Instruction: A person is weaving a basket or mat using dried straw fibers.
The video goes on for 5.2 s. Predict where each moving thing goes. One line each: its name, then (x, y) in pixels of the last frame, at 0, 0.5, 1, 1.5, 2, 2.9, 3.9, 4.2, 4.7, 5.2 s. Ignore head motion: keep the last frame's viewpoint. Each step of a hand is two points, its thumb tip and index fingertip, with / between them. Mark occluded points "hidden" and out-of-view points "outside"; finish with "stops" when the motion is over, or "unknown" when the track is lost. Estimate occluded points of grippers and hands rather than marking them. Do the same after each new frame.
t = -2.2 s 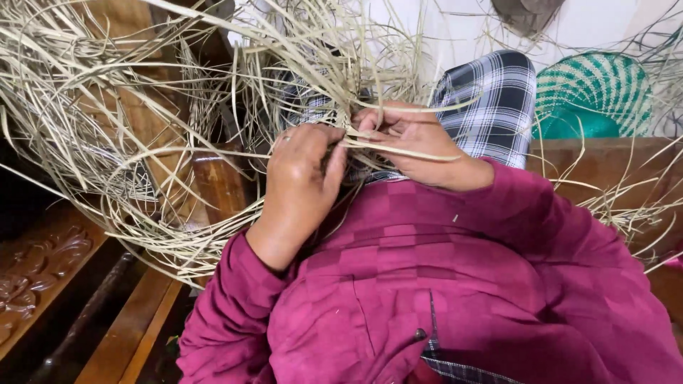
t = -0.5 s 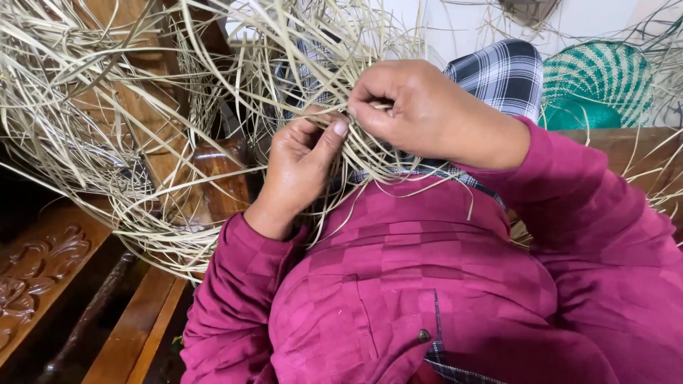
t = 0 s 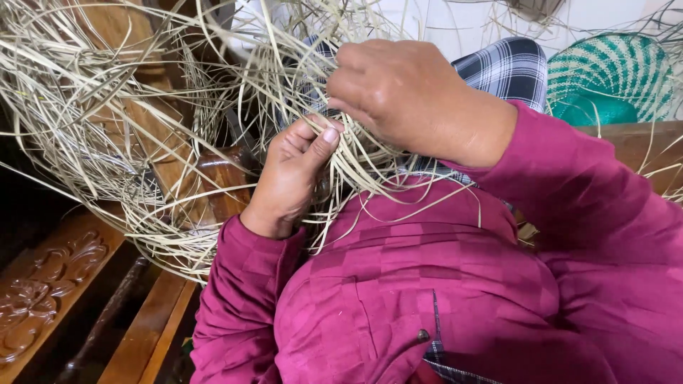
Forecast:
partly woven straw piece with loose strands: (347, 115) (348, 112) (349, 114) (346, 111) (345, 111) (341, 107) (338, 103) (345, 100) (343, 101) (351, 106)
left hand: (335, 131)/(340, 133) (328, 128)/(330, 128) (330, 131)/(335, 131) (331, 133)/(339, 129) (339, 135)/(335, 136) (339, 129)/(339, 128) (342, 128)/(341, 120) (343, 124)/(341, 122) (346, 125)/(345, 121) (340, 117)/(340, 118)
right hand: (330, 97)/(353, 97) (343, 149)/(366, 139) (363, 108)/(365, 118) (354, 100)/(362, 98) (353, 99)/(362, 95) (342, 123)/(344, 120) (337, 128)/(335, 118) (349, 130)/(351, 123) (343, 130)/(351, 127) (390, 200)/(395, 192)

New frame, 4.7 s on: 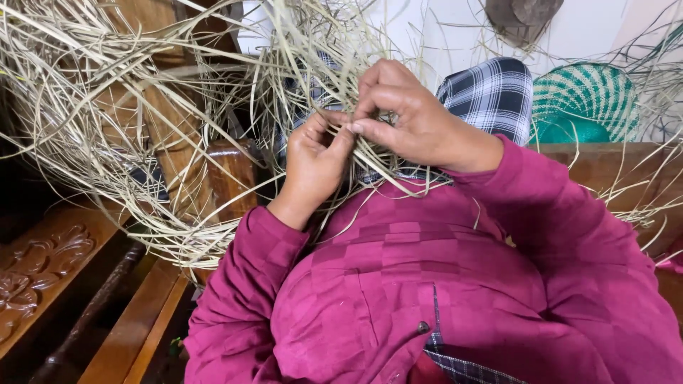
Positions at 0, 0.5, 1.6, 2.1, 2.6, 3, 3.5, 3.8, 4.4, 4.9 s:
partly woven straw piece with loose strands: (352, 101) (362, 104) (369, 102) (373, 103) (364, 101) (367, 102) (362, 104) (367, 101) (393, 119) (348, 123)
left hand: (353, 125)/(351, 122) (347, 118)/(347, 118) (360, 126)/(361, 124) (358, 129)/(355, 142) (348, 123)/(349, 127) (337, 116)/(344, 131) (365, 127)/(359, 132) (366, 131)/(369, 136) (379, 142)/(368, 139) (325, 146)/(321, 146)
right hand: (352, 127)/(359, 125) (400, 189)/(404, 183) (372, 136)/(373, 131) (452, 107)/(433, 95) unknown

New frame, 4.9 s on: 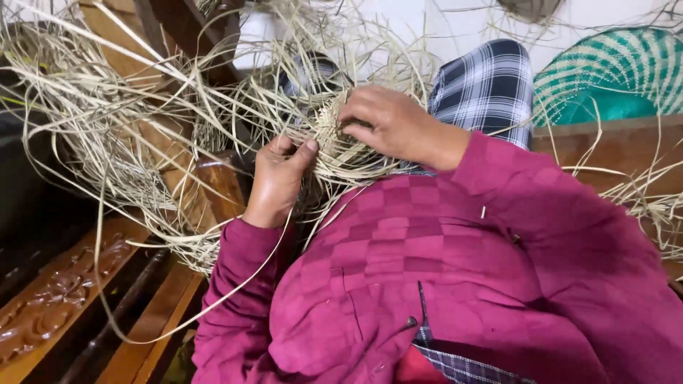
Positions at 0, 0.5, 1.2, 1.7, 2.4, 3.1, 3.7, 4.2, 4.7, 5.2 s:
partly woven straw piece with loose strands: (329, 123) (327, 133) (327, 128) (335, 126) (329, 125) (329, 120) (335, 118) (334, 122) (336, 114) (341, 108)
left hand: (312, 146)/(309, 147) (327, 139)/(324, 136) (334, 154)/(333, 152) (333, 151)/(331, 152) (336, 151)/(335, 142) (340, 153)/(335, 144) (337, 145)/(330, 147) (334, 138)/(334, 142) (328, 129)/(323, 136) (331, 127)/(329, 133)
right hand: (344, 127)/(338, 117) (333, 155)/(316, 129) (330, 144)/(324, 138) (337, 156)/(341, 152) (334, 136)/(332, 134) (326, 134)/(331, 134) (339, 132)/(336, 132) (341, 148)/(340, 141) (368, 173)/(368, 168) unknown

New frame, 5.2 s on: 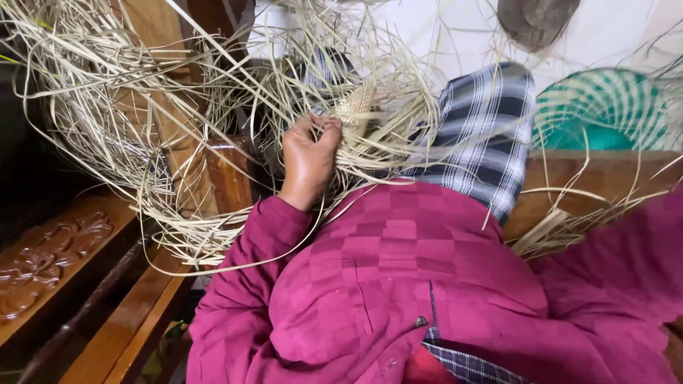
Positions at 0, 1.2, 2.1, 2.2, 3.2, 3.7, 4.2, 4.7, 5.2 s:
partly woven straw piece with loose strands: (354, 109) (352, 120) (345, 120) (345, 119) (345, 118) (346, 118) (350, 122) (347, 120) (343, 117)
left hand: (342, 126)/(339, 132) (339, 150)/(336, 148) (340, 148)/(340, 145) (339, 144)/(339, 143) (344, 150)/(343, 145) (343, 146)/(343, 146) (340, 142)/(341, 139) (339, 145)/(340, 146) (345, 145)/(344, 142)

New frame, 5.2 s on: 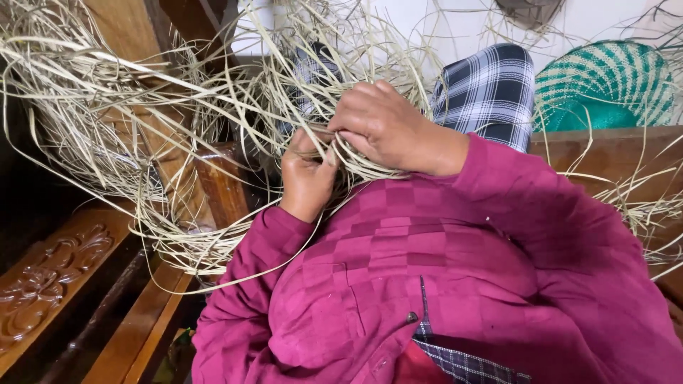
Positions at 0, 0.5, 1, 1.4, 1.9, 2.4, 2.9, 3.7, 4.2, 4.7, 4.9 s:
partly woven straw piece with loose strands: (335, 112) (335, 107) (339, 107) (337, 106) (345, 104) (343, 118) (336, 127) (335, 127) (329, 128) (334, 121) (337, 119)
left hand: (340, 141)/(338, 138) (331, 142)/(330, 131) (336, 133)/(330, 137) (317, 122)/(319, 133) (327, 128)/(325, 137) (339, 145)/(335, 141) (331, 156)/(324, 154) (327, 151)/(326, 151) (329, 161)/(331, 155) (330, 156)/(335, 154) (327, 150)/(331, 153)
right hand: (340, 131)/(336, 131) (334, 135)/(330, 135) (342, 151)/(341, 150) (438, 158)/(438, 163) (462, 190)/(477, 203) (352, 140)/(345, 132) (349, 136)/(336, 127) (347, 145)/(326, 147) (333, 157)/(321, 154) (339, 157)/(337, 157) (339, 158)/(336, 153)

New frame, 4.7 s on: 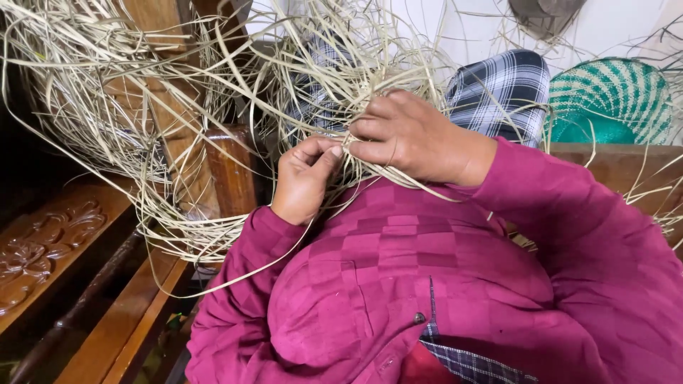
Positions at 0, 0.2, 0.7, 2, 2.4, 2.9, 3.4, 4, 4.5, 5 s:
partly woven straw piece with loose strands: (352, 112) (356, 110) (349, 107) (345, 103) (349, 102) (351, 97) (356, 98) (363, 102) (361, 93) (373, 97)
left hand: (343, 147)/(349, 146) (341, 141)/(344, 145) (339, 143)/(338, 149) (337, 136)/(336, 138) (343, 138)/(347, 134) (349, 140)/(342, 141) (347, 139)/(347, 137) (349, 129)/(344, 134) (345, 129)/(342, 133) (346, 128)/(339, 136)
right hand: (356, 149)/(352, 149) (356, 149)/(352, 144) (345, 139)/(338, 133) (346, 129)/(337, 125) (353, 137)/(350, 132) (345, 154)/(335, 132) (358, 136)/(347, 127) (372, 150)/(351, 141) (337, 146)/(325, 135) (369, 162)/(355, 162)

